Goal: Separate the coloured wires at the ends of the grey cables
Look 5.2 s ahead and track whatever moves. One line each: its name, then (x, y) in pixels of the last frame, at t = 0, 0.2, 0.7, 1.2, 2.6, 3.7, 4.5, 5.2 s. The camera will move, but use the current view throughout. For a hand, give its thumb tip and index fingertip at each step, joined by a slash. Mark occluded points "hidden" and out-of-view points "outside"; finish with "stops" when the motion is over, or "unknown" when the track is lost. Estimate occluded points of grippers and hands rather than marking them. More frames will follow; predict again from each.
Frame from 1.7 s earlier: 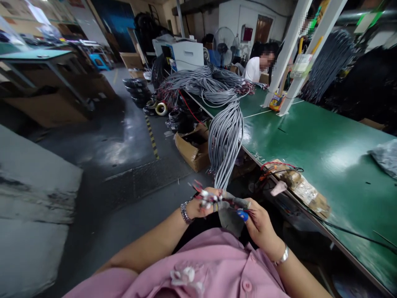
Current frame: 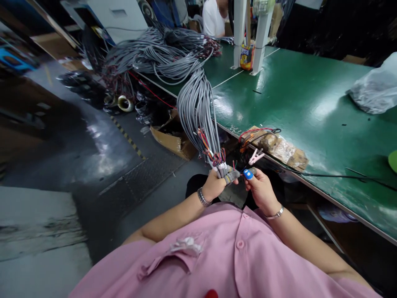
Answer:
bunch of grey cables with coloured wire ends: (212, 152) (213, 152) (214, 152) (213, 151) (214, 148) (214, 147) (216, 149) (220, 144)
left hand: (238, 174)/(237, 181) (240, 175)/(237, 183) (244, 176)/(240, 182) (241, 176)/(237, 183) (238, 172)/(236, 177) (236, 172)/(234, 180) (237, 174)/(233, 179) (249, 172)/(243, 174)
right hand: (245, 173)/(247, 178) (244, 173)/(244, 174) (243, 170)/(243, 174) (241, 170)/(242, 174) (244, 172)/(245, 175) (245, 170)/(245, 172) (266, 162)/(257, 167) (266, 151)/(252, 155)

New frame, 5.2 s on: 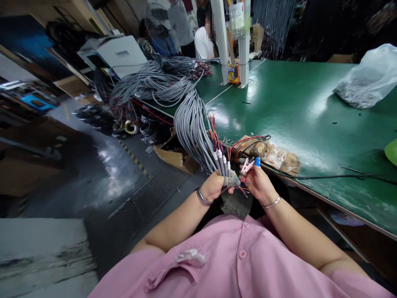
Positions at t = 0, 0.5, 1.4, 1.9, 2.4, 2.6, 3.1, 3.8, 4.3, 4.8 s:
bunch of grey cables with coloured wire ends: (211, 157) (211, 158) (211, 157) (211, 157) (211, 157) (211, 157) (210, 159) (209, 160) (208, 164) (209, 166)
left hand: (240, 181)/(236, 184) (239, 182)/(235, 185) (241, 181)/(236, 189) (238, 183)/(235, 190) (238, 178)/(236, 187) (239, 179)/(237, 189) (236, 181)/(234, 190) (238, 179)/(235, 189) (238, 187)/(235, 195) (242, 200)/(241, 199)
right hand: (256, 158)/(244, 164) (259, 158)/(244, 164) (254, 159)/(246, 161) (255, 160)/(245, 162) (255, 158)/(244, 163) (253, 158)/(245, 162) (255, 160)/(247, 163) (252, 161)/(245, 162) (247, 173)/(243, 182) (234, 189)/(237, 192)

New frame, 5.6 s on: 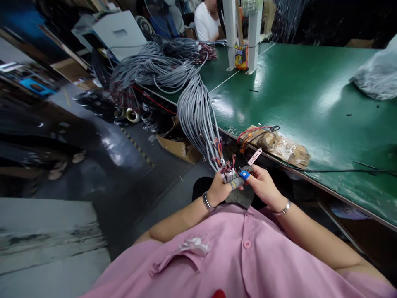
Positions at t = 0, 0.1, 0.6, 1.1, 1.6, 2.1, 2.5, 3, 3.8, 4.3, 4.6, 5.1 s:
left hand: (246, 181)/(243, 184) (243, 177)/(242, 183) (237, 173)/(238, 176) (236, 172)/(236, 179) (245, 171)/(245, 178) (247, 172)/(242, 182) (244, 175)/(240, 183) (246, 171)/(242, 180) (242, 177)/(239, 182) (245, 171)/(241, 176) (246, 171)/(242, 175) (244, 175)/(240, 181)
right hand: (242, 173)/(243, 176) (242, 171)/(243, 175) (242, 172)/(244, 173) (257, 168)/(250, 173) (262, 154)/(256, 161) (263, 150)/(251, 153) (262, 152)/(251, 157) (263, 152)/(252, 159) (263, 153)/(253, 156) (264, 153)/(253, 159) (262, 151)/(252, 153) (263, 153)/(252, 155)

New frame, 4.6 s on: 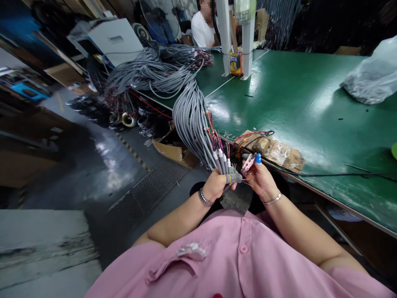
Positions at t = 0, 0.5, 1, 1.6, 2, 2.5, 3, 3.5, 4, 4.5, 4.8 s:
left hand: (241, 177)/(237, 181) (239, 181)/(236, 187) (238, 173)/(236, 185) (240, 174)/(236, 185) (235, 176)/(234, 182) (240, 173)/(238, 182) (237, 177)/(235, 185) (244, 195)/(240, 195) (239, 180)/(239, 187) (238, 183)/(238, 190) (236, 178)/(237, 187)
right hand: (257, 156)/(247, 158) (258, 158)/(248, 160) (257, 157)/(244, 160) (257, 156)/(247, 159) (254, 158)/(246, 161) (255, 156)/(248, 159) (259, 159)/(245, 167) (239, 183)/(242, 185) (246, 181)/(245, 179) (237, 176)/(239, 181) (238, 174)/(240, 179)

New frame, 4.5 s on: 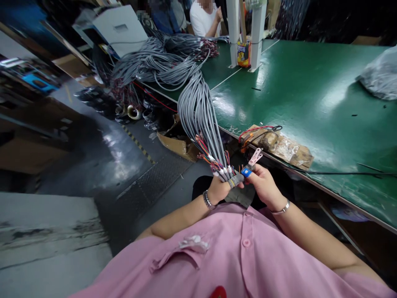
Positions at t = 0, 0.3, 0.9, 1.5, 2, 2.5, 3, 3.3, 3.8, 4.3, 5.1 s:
left hand: (244, 177)/(243, 184) (242, 173)/(242, 181) (238, 170)/(238, 178) (246, 172)/(244, 175) (249, 173)/(245, 176) (245, 171)/(244, 176) (250, 169)/(246, 177) (249, 170)/(244, 177) (245, 171)/(243, 175) (246, 170)/(243, 177) (243, 167)/(242, 175)
right hand: (243, 170)/(245, 175) (244, 168)/(246, 174) (262, 164)/(256, 168) (265, 151)/(252, 158) (267, 150)/(252, 155) (263, 152)/(253, 156) (263, 151)/(254, 154) (266, 151)/(254, 155) (263, 152)/(253, 153) (262, 153)/(255, 154) (264, 155)/(256, 160)

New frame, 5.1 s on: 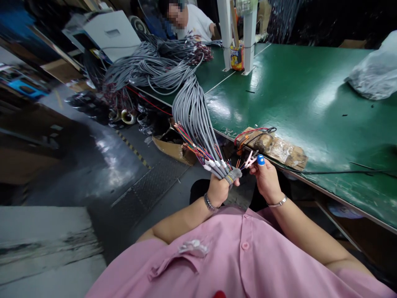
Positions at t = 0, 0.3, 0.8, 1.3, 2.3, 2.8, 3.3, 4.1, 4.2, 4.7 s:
bunch of grey cables with coloured wire ends: (210, 151) (210, 151) (211, 151) (209, 152) (211, 152) (203, 157) (203, 165) (208, 160) stops
left hand: (239, 170)/(238, 178) (241, 169)/(239, 179) (241, 171)/(240, 178) (238, 172)/(238, 177) (239, 176)/(239, 181) (234, 186)/(237, 180) (237, 197)/(238, 191) (242, 185)/(239, 188) stops
right hand: (259, 157)/(252, 162) (258, 155)/(250, 158) (263, 154)/(250, 159) (261, 155)/(251, 159) (264, 156)/(253, 161) (244, 175)/(241, 174) (241, 191)/(239, 189) (246, 179)/(245, 179) (242, 179)/(245, 180) (238, 177)/(241, 177)

